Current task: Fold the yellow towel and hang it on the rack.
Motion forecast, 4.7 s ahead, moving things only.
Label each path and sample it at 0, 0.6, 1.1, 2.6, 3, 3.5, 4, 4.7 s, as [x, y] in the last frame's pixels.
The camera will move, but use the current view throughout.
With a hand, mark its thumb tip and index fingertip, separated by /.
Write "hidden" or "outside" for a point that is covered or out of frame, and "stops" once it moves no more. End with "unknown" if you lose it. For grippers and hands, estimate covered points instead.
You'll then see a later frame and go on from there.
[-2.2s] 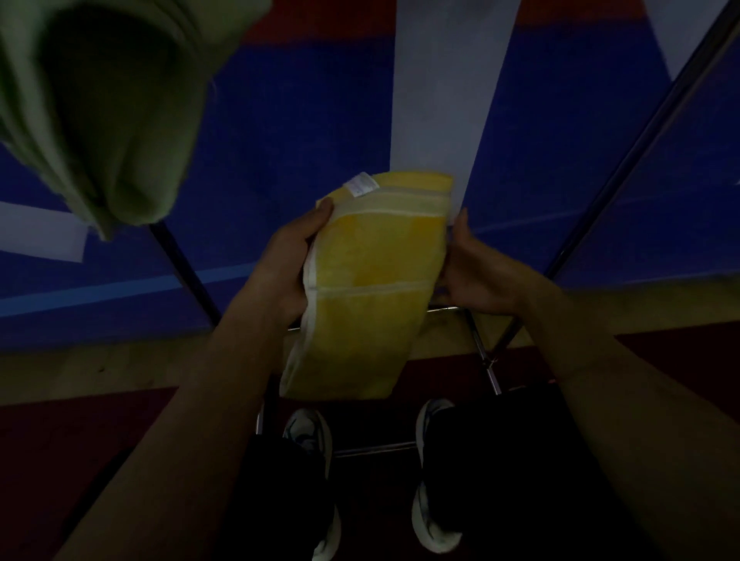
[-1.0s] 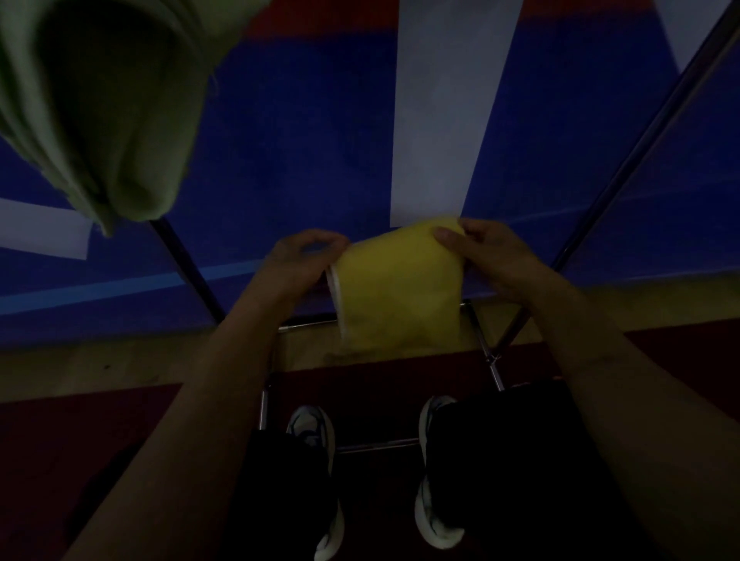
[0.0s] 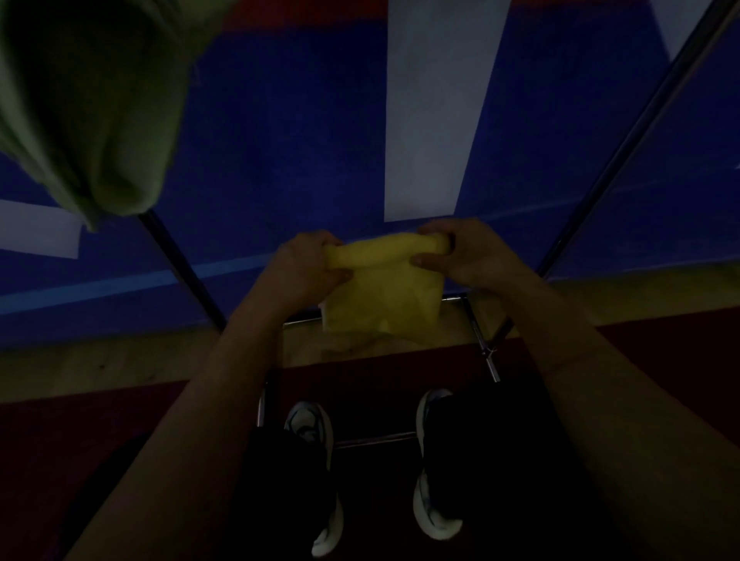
yellow towel: [383, 285] [379, 287] [366, 299] [387, 291] [384, 298] [369, 282] [378, 284] [406, 317]
left hand: [352, 270]/[341, 248] [344, 290]/[327, 255] [363, 279]/[367, 243] [368, 231]/[382, 235] [373, 226]/[388, 239] [350, 209]/[364, 227] [369, 213]/[369, 238] [400, 265]/[387, 243]
right hand: [411, 261]/[417, 229] [387, 251]/[397, 241] [403, 294]/[392, 262] [393, 214]/[393, 220] [387, 218]/[383, 222] [389, 219]/[385, 218] [387, 220]/[392, 221] [395, 235]/[392, 257]

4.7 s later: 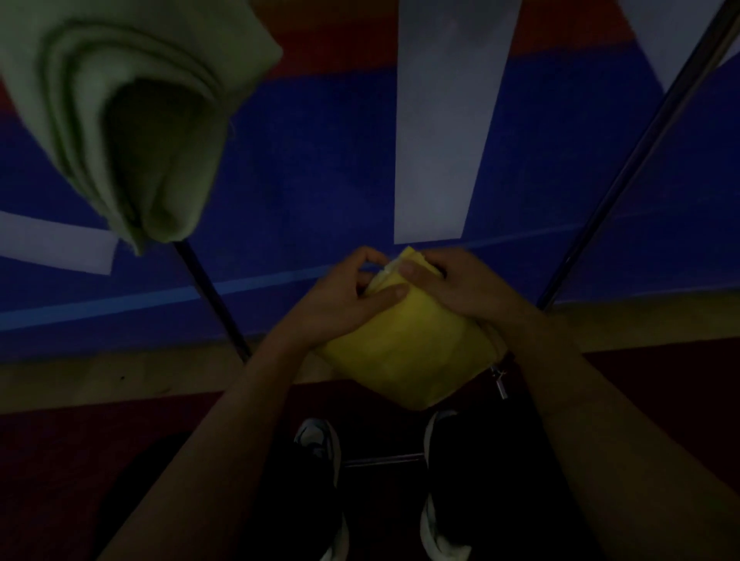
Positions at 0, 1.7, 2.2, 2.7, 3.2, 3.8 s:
yellow towel: [410, 335] [441, 133] [367, 73] [324, 96] [296, 100] [295, 102]

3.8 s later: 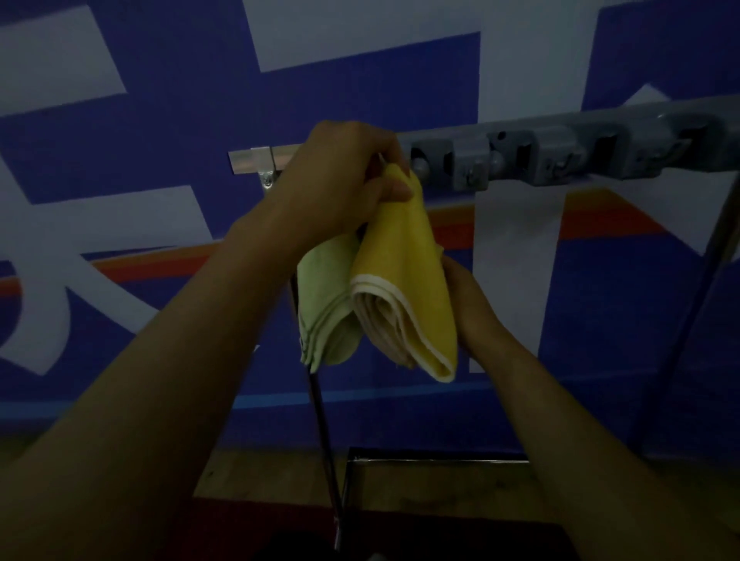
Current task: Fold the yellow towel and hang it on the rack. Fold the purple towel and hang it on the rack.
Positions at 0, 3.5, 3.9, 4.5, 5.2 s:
yellow towel: [405, 278] [372, 291] stops
purple towel: hidden hidden [502, 405] [459, 459] [475, 433]
left hand: [410, 188]/[403, 168] [545, 525]/[543, 452] [500, 419]/[497, 421] [455, 373]/[465, 382] [417, 356]/[431, 372]

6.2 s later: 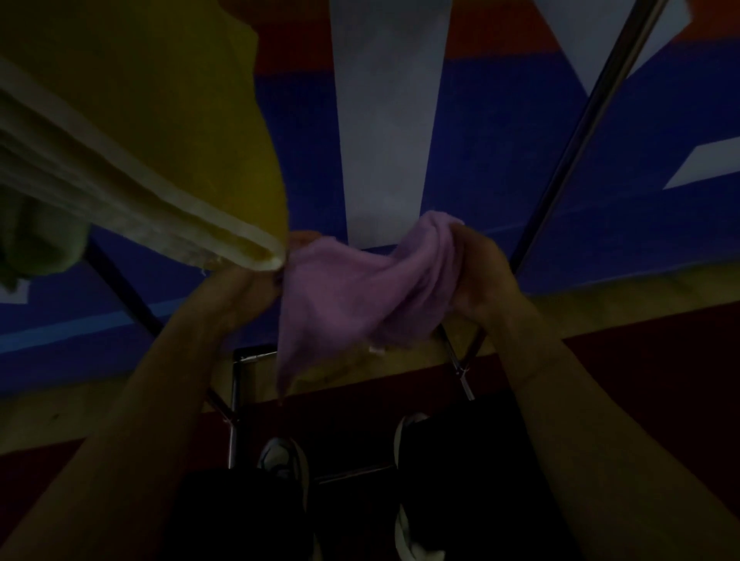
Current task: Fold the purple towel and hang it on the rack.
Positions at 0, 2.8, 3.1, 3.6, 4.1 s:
purple towel: [364, 295] [332, 341] [334, 345] [330, 353] [326, 339]
left hand: [290, 245]/[309, 248] [261, 261]/[249, 264] [362, 298]/[353, 284] [348, 269]/[352, 276] [318, 247]/[321, 258]
right hand: [446, 229]/[424, 237] [426, 244]/[435, 215] [380, 243]/[377, 215] [356, 276]/[355, 258] [346, 325]/[352, 318]

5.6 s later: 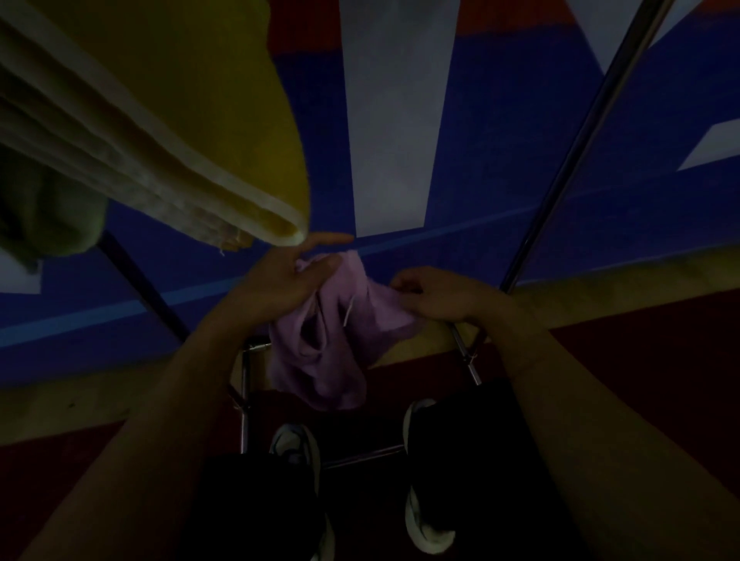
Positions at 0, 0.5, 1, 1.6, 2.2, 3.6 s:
purple towel: [335, 330] [343, 323] [345, 322] [346, 338] [337, 334] [379, 334]
left hand: [338, 257]/[352, 243] [319, 235]/[314, 238] [338, 256]/[346, 265] [358, 264]/[364, 269] [361, 262]/[351, 273] [355, 375]/[347, 355]
right hand: [392, 298]/[385, 298] [386, 312]/[361, 270] [399, 229]/[382, 261] [378, 264]/[368, 275] [376, 242]/[357, 259] [451, 219]/[432, 217]

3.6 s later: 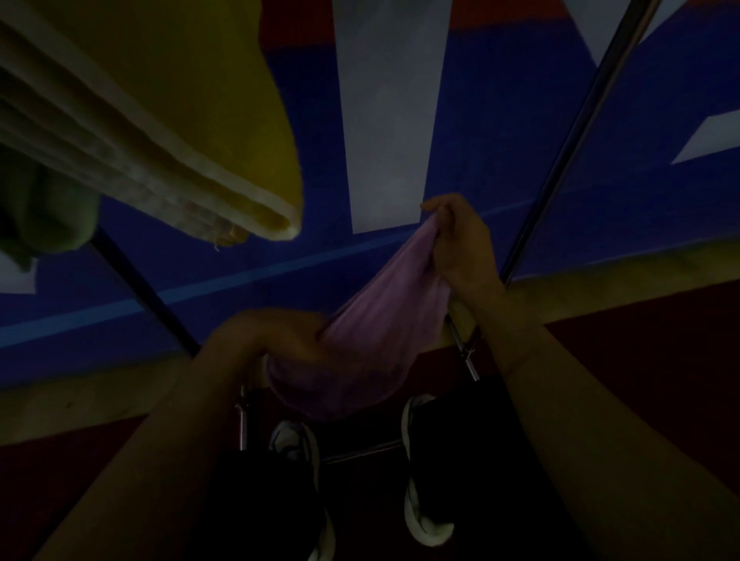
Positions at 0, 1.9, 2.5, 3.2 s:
purple towel: [376, 330] [390, 342] [384, 342] [362, 358]
left hand: [352, 370]/[344, 351] [286, 318]/[253, 314] [383, 288]/[387, 284] [365, 280]/[359, 299]
right hand: [446, 214]/[427, 212] [436, 228]/[435, 221] [383, 271]/[374, 256] [354, 301]/[358, 268]

